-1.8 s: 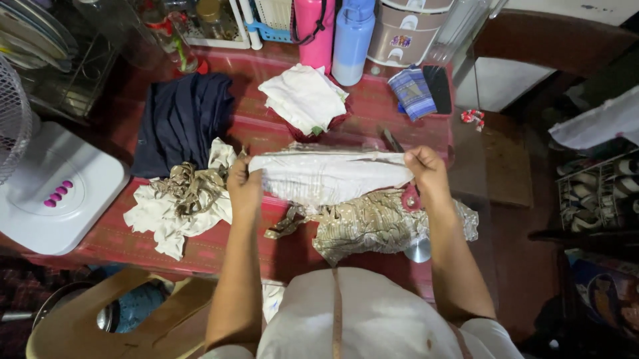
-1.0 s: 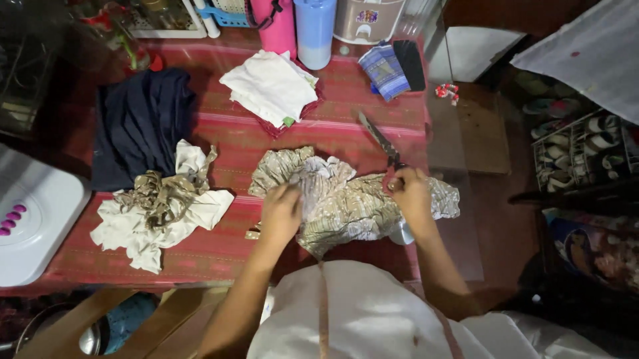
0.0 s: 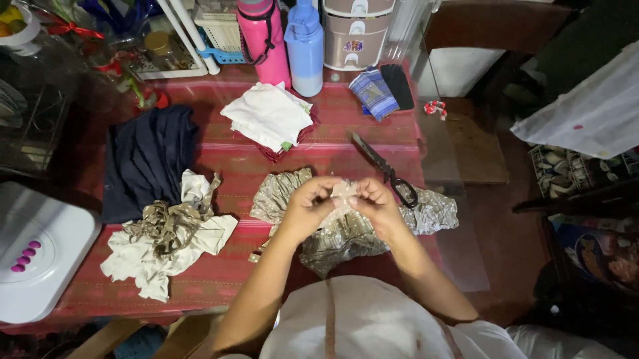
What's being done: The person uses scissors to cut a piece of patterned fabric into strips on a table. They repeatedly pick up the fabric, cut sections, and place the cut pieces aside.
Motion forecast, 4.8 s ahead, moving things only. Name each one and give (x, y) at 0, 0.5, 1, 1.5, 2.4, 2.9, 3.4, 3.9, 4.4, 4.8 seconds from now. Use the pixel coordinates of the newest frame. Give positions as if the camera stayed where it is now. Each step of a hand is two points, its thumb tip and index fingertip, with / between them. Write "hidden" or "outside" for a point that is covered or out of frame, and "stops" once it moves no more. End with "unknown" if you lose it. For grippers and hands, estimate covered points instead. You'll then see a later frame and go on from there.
red-handled scissors: (385, 172) (385, 172) (386, 173) (388, 173) (395, 170) (405, 236) (411, 277) (412, 272) (392, 269) (397, 214)
wide beige patterned fabric piece: (341, 199) (323, 205) (302, 217) (293, 214) (319, 207) (326, 203) (363, 218) (374, 211) (381, 214) (374, 210)
left hand: (343, 200)/(341, 179) (324, 208)/(319, 183) (301, 210)/(299, 208) (298, 212)/(296, 190) (317, 206)/(320, 179) (326, 206)/(338, 180) (359, 212)/(388, 199) (372, 207)/(403, 200) (373, 215)/(397, 200) (355, 206)/(368, 189)
right hand: (347, 199)/(353, 191) (365, 198)/(369, 180) (392, 197)/(398, 192) (393, 196)/(399, 192) (406, 194)/(408, 186) (413, 262)/(412, 253) (433, 325)/(445, 314) (421, 312)/(441, 306) (401, 305)/(417, 303) (412, 233)/(412, 244)

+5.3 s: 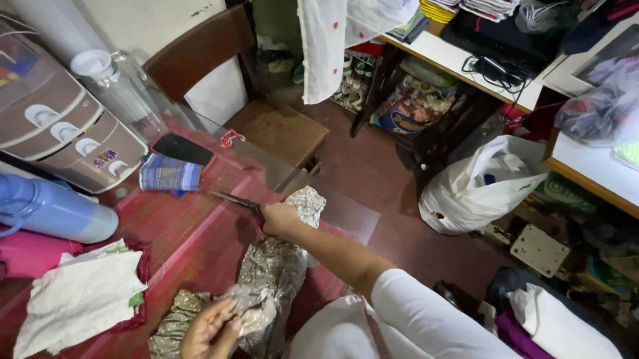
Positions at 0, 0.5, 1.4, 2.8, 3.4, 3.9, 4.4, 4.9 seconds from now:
wide beige patterned fabric piece: (252, 309) (245, 311) (118, 295) (168, 275) stops
beige patterned fabric piece with trailing strip: (177, 321) (177, 321) (177, 321) outside outside outside (220, 297) outside
left hand: (237, 321)/(230, 301) (236, 317)/(226, 298) outside outside outside outside (219, 319)/(226, 317) outside
right hand: (265, 224)/(268, 220) (231, 285)/(206, 264) (207, 182)/(194, 186) (185, 255)/(169, 242) outside/(196, 351) (236, 275)/(230, 273) (256, 339)/(248, 337) (265, 342)/(253, 342)

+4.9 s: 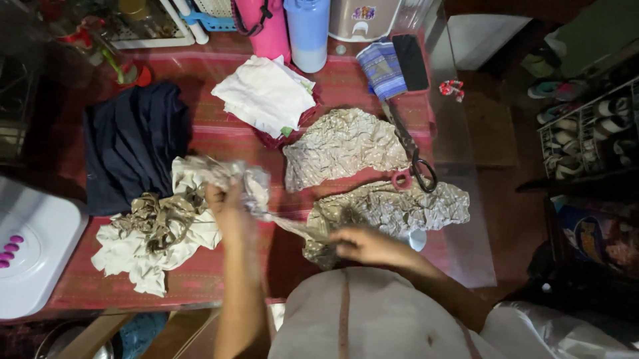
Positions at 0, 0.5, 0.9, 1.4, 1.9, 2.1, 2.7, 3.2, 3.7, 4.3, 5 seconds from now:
red-handled scissors: (410, 148) (410, 148) (410, 148) (410, 148) (410, 148) (410, 148) (410, 148) (410, 148) (410, 148) (410, 146) (432, 162)
beige patterned fabric piece with trailing strip: (235, 184) (316, 179) (294, 182) (303, 183) (308, 184) (305, 186) (310, 187) (313, 190) (314, 190) (311, 188) (302, 183)
left hand: (249, 178)/(234, 166) (307, 216)/(310, 211) (217, 186)/(229, 175) (297, 196)/(298, 201) (302, 193)/(278, 194) (300, 203)/(293, 206) (317, 199)/(312, 203) (327, 206)/(318, 212) (327, 208)/(313, 211) (320, 206)/(310, 207) (315, 202)/(305, 190)
right hand: (335, 251)/(327, 240) (330, 180)/(319, 183) (324, 175)/(305, 179) (325, 171)/(311, 183) (327, 194)/(336, 188) (327, 194)/(331, 191) (337, 177)/(336, 191) (337, 193)/(334, 174) (344, 194)/(339, 174) (405, 179)/(419, 167) (425, 185)/(432, 182)

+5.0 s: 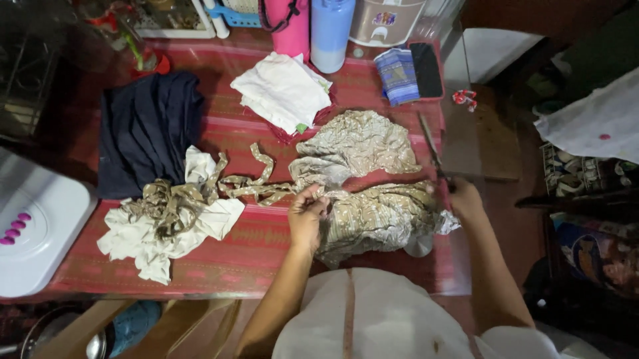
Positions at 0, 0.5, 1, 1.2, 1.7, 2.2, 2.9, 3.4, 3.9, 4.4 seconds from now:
red-handled scissors: (439, 168) (381, 252) (373, 241) (371, 240) (371, 245) stops
left hand: (325, 197)/(317, 185) (331, 200)/(320, 182) (335, 203)/(318, 179) (337, 204)/(319, 178) (338, 208)/(318, 182) (333, 214)/(310, 184) (330, 212)/(306, 191) (317, 205)/(306, 204) (316, 209)/(312, 202) (317, 203)/(307, 199)
right hand: (433, 187)/(440, 185) (394, 276)/(387, 257) (375, 265)/(378, 257) (373, 264)/(377, 257) (375, 263)/(388, 271) (368, 267)/(378, 260) (370, 270)/(383, 271) (369, 275)/(382, 273) (368, 280)/(385, 274) (366, 272)/(381, 264)

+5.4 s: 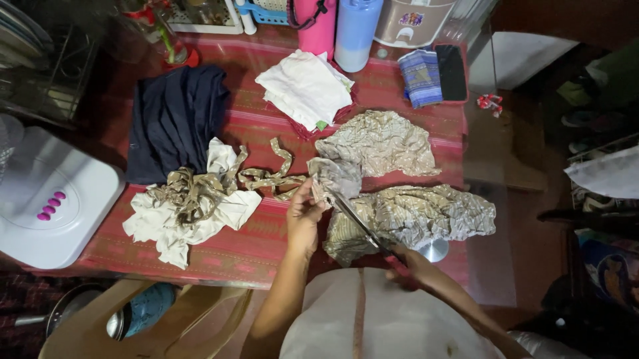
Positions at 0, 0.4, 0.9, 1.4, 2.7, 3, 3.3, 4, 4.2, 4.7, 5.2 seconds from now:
red-handled scissors: (373, 240) (387, 248) (383, 249) (369, 244) (365, 242) (364, 243) (363, 241) (361, 238) (360, 238) (362, 242) (358, 234)
beige patterned fabric piece with trailing strip: (334, 179) (332, 183) (326, 183) (328, 185) (317, 183) (317, 184) (321, 185) (320, 184) (319, 187) (309, 178) (314, 179)
left hand: (324, 205)/(310, 180) (330, 215)/(323, 201) (325, 210)/(309, 180) (333, 214)/(315, 181) (308, 197)/(293, 170) (314, 205)/(293, 169) (326, 207)/(300, 171) (322, 206)/(292, 169) (292, 184)/(299, 177) (304, 199)/(289, 166) (318, 204)/(291, 161)
right hand: (384, 273)/(383, 258) (402, 282)/(397, 267) (405, 279)/(395, 261) (380, 278)/(380, 261) (372, 273)/(374, 260) (380, 276)/(374, 257) (366, 271)/(375, 262) (360, 265)/(375, 263) (359, 265)/(375, 262) (371, 273)/(366, 259) (364, 269)/(370, 258)

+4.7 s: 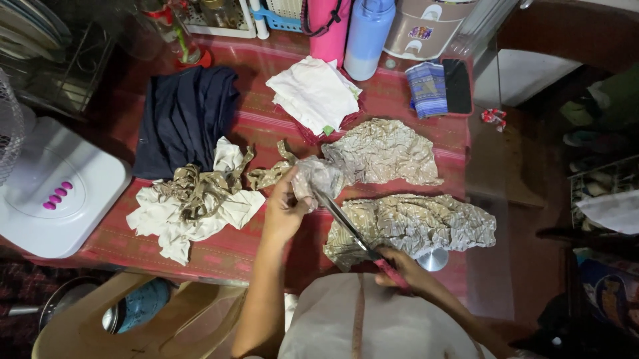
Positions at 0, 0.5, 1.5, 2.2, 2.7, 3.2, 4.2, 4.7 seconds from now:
red-handled scissors: (364, 246) (361, 239) (362, 230) (371, 238) (369, 240) (369, 237) (367, 230) (366, 230)
beige patterned fabric piece with trailing strip: (316, 179) (321, 181) (322, 179) (329, 177) (331, 174) (328, 173) (335, 181) (336, 171)
left hand: (310, 200)/(297, 167) (324, 206)/(300, 162) (306, 172)/(314, 157) (315, 178)/(312, 156) (319, 174)/(313, 151) (317, 184)/(321, 155) (339, 193)/(325, 143) (342, 188)/(319, 140)
right hand: (372, 278)/(368, 264) (365, 274)/(372, 263) (356, 254)/(369, 252) (373, 266)/(375, 256) (381, 245)/(392, 250) (386, 244)/(398, 250) (371, 259)/(375, 254) (364, 257)/(372, 255)

